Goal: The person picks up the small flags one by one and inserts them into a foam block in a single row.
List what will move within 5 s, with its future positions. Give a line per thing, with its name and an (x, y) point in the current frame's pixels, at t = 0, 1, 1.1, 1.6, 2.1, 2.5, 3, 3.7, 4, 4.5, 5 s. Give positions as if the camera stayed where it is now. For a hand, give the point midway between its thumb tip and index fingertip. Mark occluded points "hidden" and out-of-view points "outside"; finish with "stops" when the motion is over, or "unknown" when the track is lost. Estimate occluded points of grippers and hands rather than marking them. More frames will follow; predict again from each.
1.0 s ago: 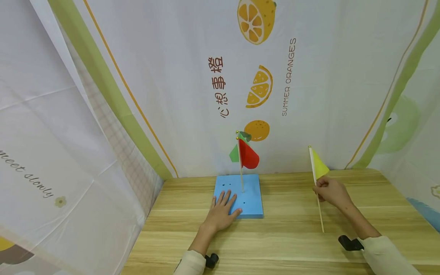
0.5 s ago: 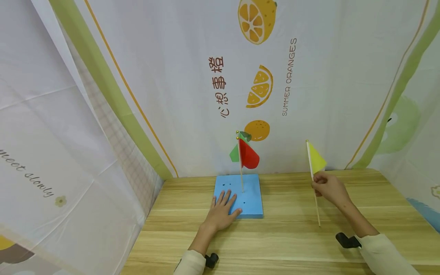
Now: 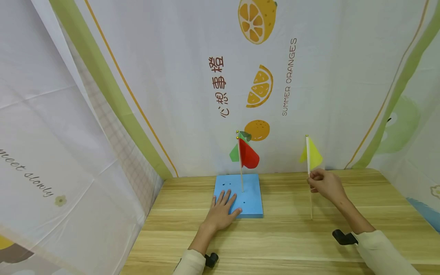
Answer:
yellow flag on a wooden stick: (310, 168) (301, 161) (300, 161) (295, 158) (290, 156) (287, 156) (281, 156) (273, 156) (268, 158) (259, 161) (254, 162)
right hand: (306, 179) (294, 173) (293, 172) (289, 170) (283, 168) (279, 169) (274, 169) (265, 169) (261, 168) (253, 171) (248, 172)

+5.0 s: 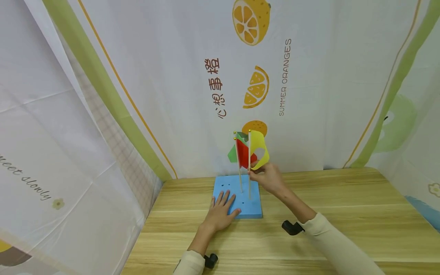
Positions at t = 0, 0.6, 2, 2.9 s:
yellow flag on a wooden stick: (252, 163) (242, 164) (240, 172) (240, 173)
right hand: (246, 172) (237, 175) (234, 182) (236, 183)

